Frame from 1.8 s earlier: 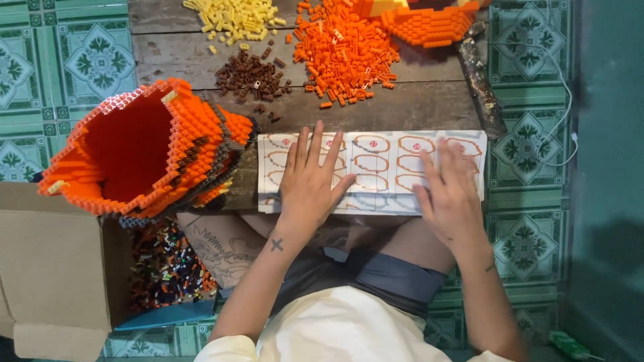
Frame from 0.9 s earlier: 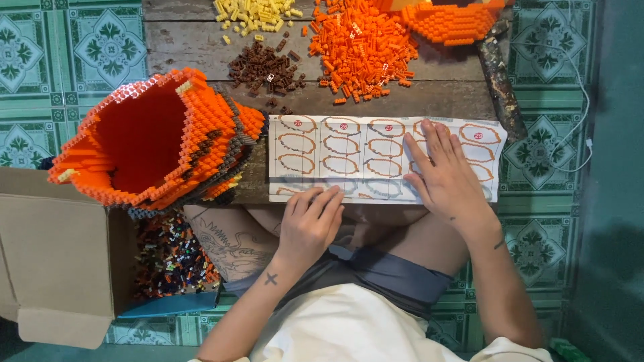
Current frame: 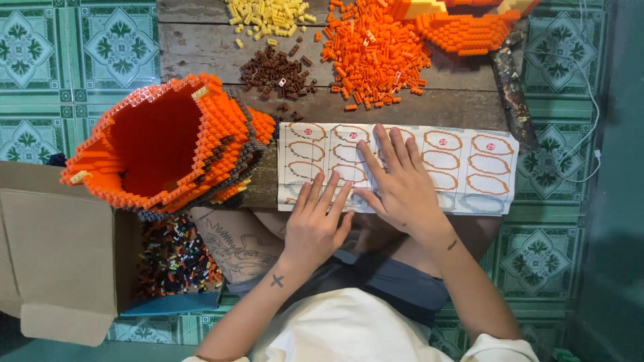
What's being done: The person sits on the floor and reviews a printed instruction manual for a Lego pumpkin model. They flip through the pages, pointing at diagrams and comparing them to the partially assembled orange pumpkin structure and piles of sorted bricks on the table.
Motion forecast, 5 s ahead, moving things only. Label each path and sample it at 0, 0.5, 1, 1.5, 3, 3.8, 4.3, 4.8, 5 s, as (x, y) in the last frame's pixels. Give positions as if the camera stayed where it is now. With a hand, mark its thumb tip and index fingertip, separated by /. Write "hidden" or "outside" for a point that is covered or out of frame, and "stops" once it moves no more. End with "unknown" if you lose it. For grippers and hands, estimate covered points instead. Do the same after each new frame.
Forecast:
folded white instruction sheet: (396, 169) (396, 170) (393, 169) (397, 177) (407, 194) (402, 197) (397, 194) (394, 180) (392, 181)
left hand: (352, 210)/(350, 182) (338, 207)/(346, 187) (324, 168)/(330, 145) (337, 133)/(331, 141) (327, 146)/(338, 147) (317, 151)/(329, 141) (321, 144)/(329, 137) (364, 156)/(372, 129) (405, 178)/(411, 145)
right hand: (355, 190)/(360, 142) (356, 193)/(360, 144) (389, 141)/(385, 119) (401, 142)/(396, 133) (396, 160)/(394, 157) (485, 170)/(479, 161) (485, 179)/(483, 170) (473, 149)/(474, 149) (472, 155)/(474, 150)

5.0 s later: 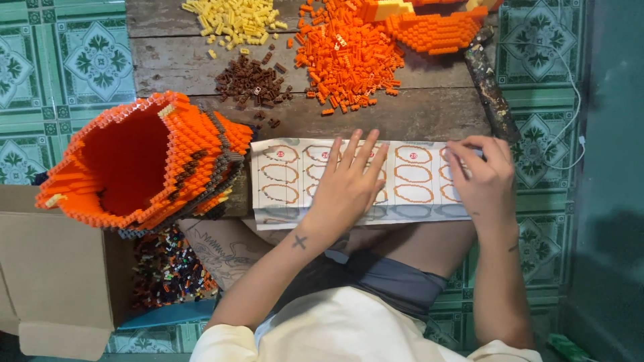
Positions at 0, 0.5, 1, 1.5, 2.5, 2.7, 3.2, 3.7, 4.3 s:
folded white instruction sheet: (370, 182) (369, 189) (362, 186) (358, 191) (402, 195) (415, 195) (430, 193) (407, 180) (399, 182)
left hand: (383, 178)/(385, 145) (380, 180)/(393, 144) (426, 146)/(423, 141) (441, 145)/(435, 141) (384, 159)/(386, 150) (373, 161)/(380, 149) (332, 160)/(339, 142) (310, 145)/(325, 124) (346, 181)/(337, 142)
right hand: (447, 151)/(448, 146) (469, 158)/(479, 140) (462, 152)/(478, 125) (454, 147)/(459, 138) (520, 156)/(529, 149) (538, 161)/(548, 153) (560, 162)/(560, 154) (521, 155)/(526, 142) (439, 176)/(444, 150)

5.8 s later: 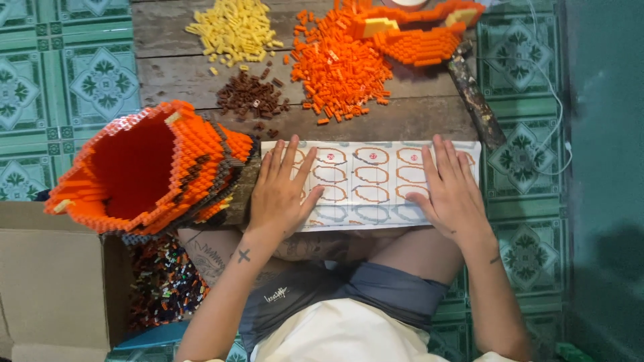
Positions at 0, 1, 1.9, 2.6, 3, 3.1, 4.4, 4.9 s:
folded white instruction sheet: (370, 185) (374, 184) (375, 178) (380, 180) (383, 176) stops
left hand: (325, 187)/(315, 149) (388, 196)/(377, 153) (322, 188)/(312, 157) (172, 263)/(172, 256) (204, 212)/(110, 216) (207, 210)/(117, 214) (194, 202)/(93, 184) (196, 194)/(97, 180)
right hand: (406, 194)/(424, 148) (409, 191)/(427, 145) (411, 185)/(428, 142) (414, 189)/(429, 147) (406, 195)/(405, 167) (402, 194)/(400, 167) (399, 201)/(395, 177) (401, 200)/(397, 178)

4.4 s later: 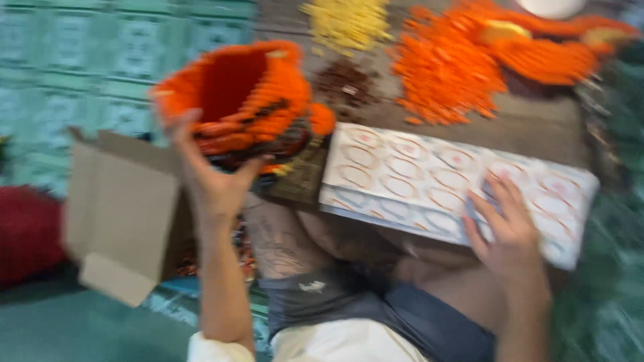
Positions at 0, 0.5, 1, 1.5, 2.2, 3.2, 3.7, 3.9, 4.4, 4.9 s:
folded white instruction sheet: (456, 193) (458, 191) (453, 192) (450, 190) (446, 199) (453, 185) (442, 181) (441, 182) (431, 183) (431, 188)
large hollow orange brick model: (241, 108) (242, 113) (239, 116) (239, 123) (237, 130) (251, 100) (233, 98) (219, 88) (227, 101) (293, 136)
left hand: (268, 158)/(198, 114) (272, 152)/(201, 113) (270, 161)/(202, 136) (272, 167)/(204, 144) (235, 182)/(208, 157) (245, 137)/(235, 107) (230, 132)/(222, 98) (199, 131)/(195, 104) (199, 159)/(197, 131) (270, 189)/(271, 162)
right hand: (467, 220)/(470, 193) (469, 220)/(473, 195) (465, 219)/(468, 205) (468, 239)/(469, 230) (537, 263)/(541, 254) (480, 246)/(495, 218) (473, 242)/(488, 214) (472, 243)/(484, 216) (474, 248)/(492, 222) (508, 256)/(527, 234)

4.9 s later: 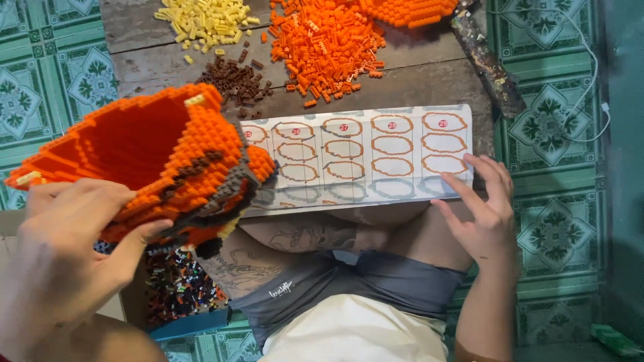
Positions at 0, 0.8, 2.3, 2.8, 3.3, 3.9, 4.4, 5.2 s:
folded white instruction sheet: (345, 160) (357, 155) (356, 152) (348, 155) (351, 157) (350, 155) (364, 205) (360, 190)
large hollow orange brick model: (156, 166) (218, 151) (204, 146) (172, 159) (97, 177) (98, 183) stops
left hand: (153, 232)/(136, 205) (201, 200)/(197, 159) (191, 205)/(165, 151) (153, 217)/(144, 195) (107, 229)/(75, 220) (127, 236)/(76, 212) (266, 227)/(241, 168) (235, 189)/(217, 180)
right hand: (435, 202)/(443, 175) (431, 197)/(436, 171) (430, 194)/(435, 167) (436, 199)/(436, 173) (438, 202)/(440, 175) (453, 196)/(449, 173) (500, 129)/(530, 115) (475, 189)/(496, 148)

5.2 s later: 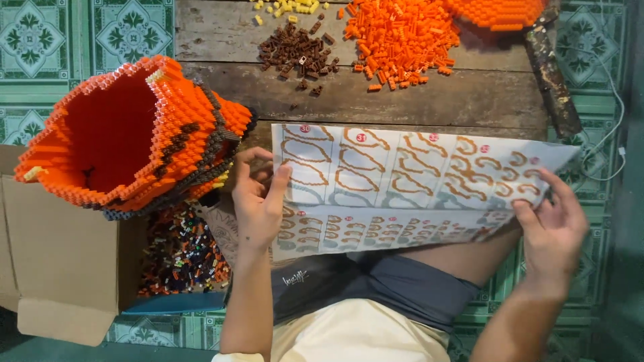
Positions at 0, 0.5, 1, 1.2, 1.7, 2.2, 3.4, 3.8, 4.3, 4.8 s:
folded white instruction sheet: (413, 191) (411, 208) (411, 218) (412, 195) (430, 161) (404, 172) (409, 173) (409, 178) (408, 175) (407, 153)
left hand: (288, 170)/(272, 157) (292, 182)/(288, 157) (303, 244)/(303, 210) (285, 238)/(291, 209) (300, 199)/(303, 189) (302, 218)/(303, 182) (304, 178)/(295, 144) (299, 172)/(298, 163) (286, 180)/(304, 157) (322, 169)/(327, 137)
right hand: (515, 208)/(544, 172) (503, 247)/(529, 198) (519, 254)/(545, 215) (522, 250)/(552, 210) (530, 207)/(569, 179) (508, 220)/(517, 186) (485, 220)/(501, 196) (525, 168)/(520, 143) (521, 174)/(504, 174) (487, 170)/(481, 147)

